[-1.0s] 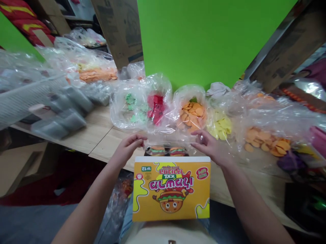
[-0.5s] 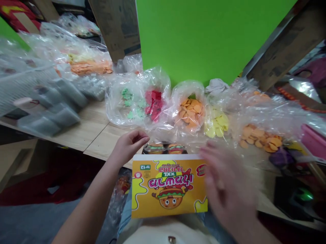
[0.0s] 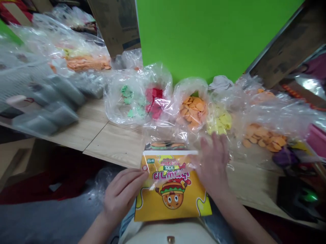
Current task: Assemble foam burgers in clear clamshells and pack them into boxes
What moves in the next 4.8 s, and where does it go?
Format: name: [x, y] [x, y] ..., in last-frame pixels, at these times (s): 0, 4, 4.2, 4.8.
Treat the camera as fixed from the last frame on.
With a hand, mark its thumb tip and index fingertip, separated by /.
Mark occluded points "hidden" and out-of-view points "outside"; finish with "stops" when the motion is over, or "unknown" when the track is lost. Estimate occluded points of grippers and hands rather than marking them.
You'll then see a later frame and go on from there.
yellow burger display box: [172, 183] [174, 158] [177, 161] [180, 156]
clear plastic wrapping bag: [171, 156] [176, 167] [178, 168] [183, 170]
right hand: [196, 156]/[197, 145] [193, 177]/[203, 163] [195, 181]/[206, 168] [200, 178]/[210, 166]

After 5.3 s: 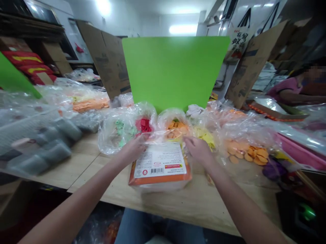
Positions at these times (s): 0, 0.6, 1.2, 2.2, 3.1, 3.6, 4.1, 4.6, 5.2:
clear plastic wrapping bag: [161, 159] [155, 153] [140, 157] [122, 173] [136, 167] [141, 165] [150, 163] [140, 160] [143, 162]
left hand: [146, 146]/[149, 142] [123, 124]/[120, 119] [122, 137]/[108, 123] [102, 133]/[107, 127] [114, 125]/[116, 127] [106, 122]/[106, 124] [108, 121]/[105, 121] [98, 150]/[94, 149] [97, 148]/[94, 147]
right hand: [185, 139]/[189, 148] [179, 124]/[174, 121] [120, 113]/[118, 115] [111, 135]/[99, 126] [122, 103]/[120, 104] unknown

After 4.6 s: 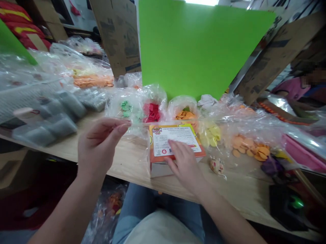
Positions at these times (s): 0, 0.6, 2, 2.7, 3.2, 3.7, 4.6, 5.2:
yellow burger display box: [173, 148] [172, 151] [185, 161] [185, 161] [185, 161] [185, 161] [194, 151] [180, 149]
clear plastic wrapping bag: [170, 142] [168, 144] [171, 159] [171, 160] [181, 161] [181, 162] [172, 152] [169, 151]
left hand: [126, 126]/[123, 125] [127, 125]/[125, 123] [143, 209]/[152, 207] [134, 207]/[143, 208] [132, 196]/[137, 194] [135, 181]/[132, 194] [144, 171]/[141, 167] [149, 173]/[151, 160]
right hand: [168, 156]/[168, 142] [174, 161]/[176, 148] [242, 135]/[220, 137] [233, 122]/[236, 110] [229, 165]/[230, 155] [232, 165]/[230, 167] [204, 141]/[202, 144] [193, 136]/[193, 137]

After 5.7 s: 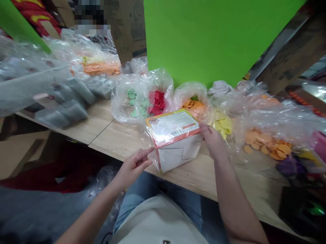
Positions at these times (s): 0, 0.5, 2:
yellow burger display box: [174, 139] [160, 136] [173, 136]
clear plastic wrapping bag: [171, 140] [174, 140] [173, 132]
left hand: [150, 162]/[152, 149] [153, 142]/[151, 143] [152, 120]/[149, 120]
right hand: [203, 126]/[198, 131] [204, 135]/[201, 132] [225, 120]/[215, 130]

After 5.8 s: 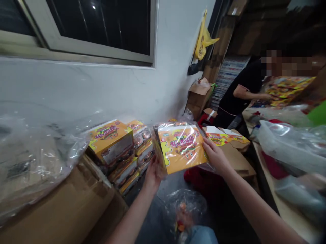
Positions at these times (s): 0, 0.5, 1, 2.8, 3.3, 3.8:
yellow burger display box: [182, 148] [154, 123] [142, 124] hidden hidden hidden
clear plastic wrapping bag: [181, 148] [153, 123] [142, 124] hidden hidden hidden
flat unfolded printed box blank: [229, 146] [229, 146] [229, 146] hidden hidden [232, 133]
left hand: [157, 160]/[157, 154] [145, 135]/[147, 132] [136, 135]/[140, 133] unknown
right hand: [203, 143]/[201, 138] [169, 110]/[167, 108] [144, 145]/[140, 137] outside outside outside

